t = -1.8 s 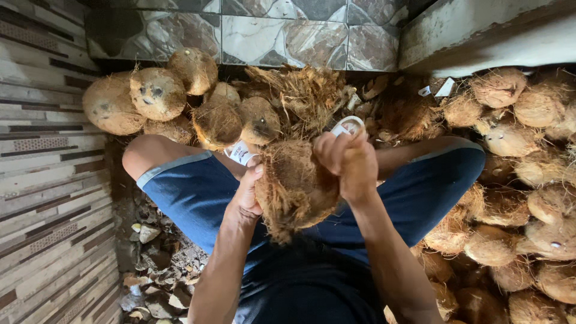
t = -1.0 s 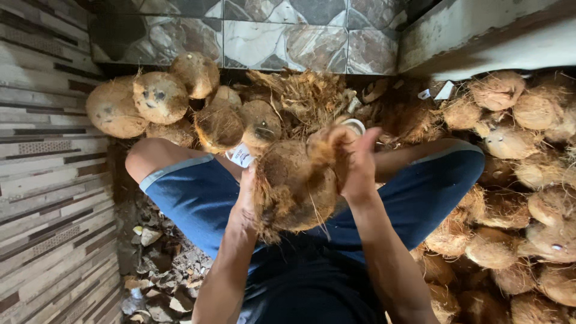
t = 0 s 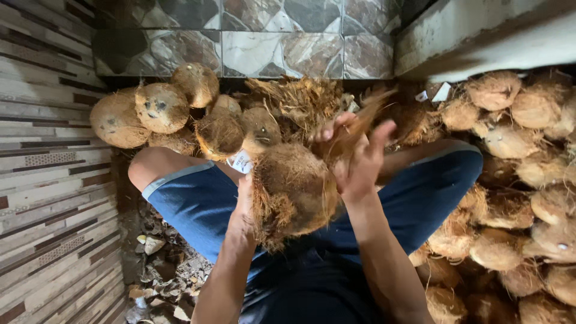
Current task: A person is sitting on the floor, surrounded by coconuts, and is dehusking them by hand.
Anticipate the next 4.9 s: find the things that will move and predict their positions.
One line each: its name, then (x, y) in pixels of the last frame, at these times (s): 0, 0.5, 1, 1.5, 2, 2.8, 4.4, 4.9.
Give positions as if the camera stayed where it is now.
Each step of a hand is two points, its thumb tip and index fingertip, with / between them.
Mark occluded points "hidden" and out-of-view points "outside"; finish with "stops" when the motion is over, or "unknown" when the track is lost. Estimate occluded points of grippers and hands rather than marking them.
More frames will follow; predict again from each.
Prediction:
brown fibrous coconut: (293, 191) (299, 190) (286, 187) (299, 187) (296, 184) (270, 174) (274, 216) (269, 207)
tuft of coconut husk fibers: (355, 129) (368, 98) (368, 102) (373, 105) (360, 96) (389, 86) (333, 99) hidden
left hand: (261, 172)/(276, 156) (258, 173)/(273, 157) (254, 171)/(270, 158) (253, 173)/(268, 159) (247, 172)/(262, 159) (228, 166)/(245, 155) (236, 214)/(244, 211) (277, 174)/(280, 180)
right hand: (391, 129)/(337, 128) (374, 122)/(354, 146) (374, 122)/(360, 145) (367, 123)/(360, 144) (385, 122)/(346, 123) (389, 115)/(369, 124) (331, 110)/(331, 108) (296, 90)/(334, 93)

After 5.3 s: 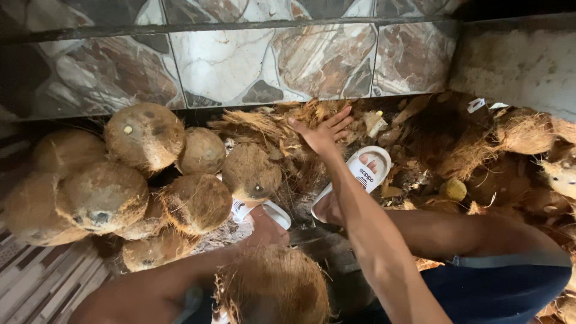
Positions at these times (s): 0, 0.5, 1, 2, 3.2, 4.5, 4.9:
brown fibrous coconut: (282, 281) (290, 269) outside outside outside outside outside
right hand: (289, 122)/(349, 114) (336, 159)/(361, 133) outside/(344, 301) outside outside outside outside

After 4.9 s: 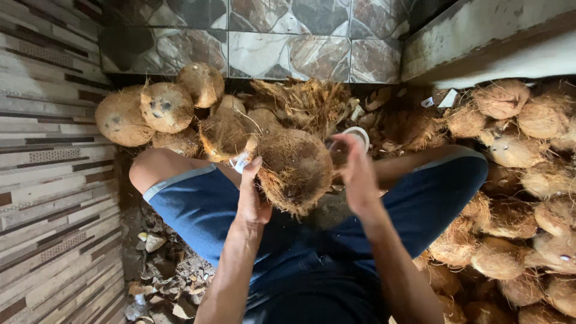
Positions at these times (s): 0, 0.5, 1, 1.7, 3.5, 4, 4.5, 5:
brown fibrous coconut: (294, 170) (308, 176) (281, 173) (284, 169) hidden (290, 149) (311, 175) (309, 178)
left hand: (263, 156)/(265, 158) (258, 157)/(290, 153) (257, 210)/(246, 172) (256, 176)/(260, 169) unknown
right hand: (358, 137)/(338, 140) (339, 149)/(335, 147) (315, 132)/(302, 137) (315, 129)/(320, 124) (318, 86)/(346, 87) (339, 125)/(305, 121) (317, 142)/(305, 134) (346, 134)/(329, 124)

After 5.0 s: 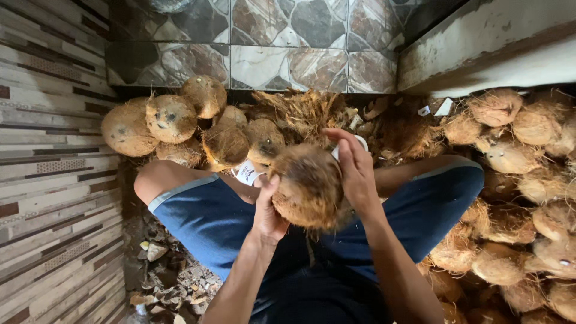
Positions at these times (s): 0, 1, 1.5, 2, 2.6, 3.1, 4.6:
brown fibrous coconut: (307, 186) (299, 189) (302, 196) (303, 197) (306, 197) (308, 198) (300, 192)
left hand: (279, 178)/(291, 169) (268, 183)/(276, 175) (283, 190)/(284, 176) (287, 187)/(276, 175) (288, 189)/(282, 176) (284, 187)/(289, 177) (268, 183)/(275, 171)
right hand: (341, 144)/(325, 134) (352, 185)/(332, 184) (337, 171)/(335, 202) (339, 179)/(340, 206) (347, 177)/(341, 206) (383, 159)/(366, 202) (352, 169)/(345, 201)

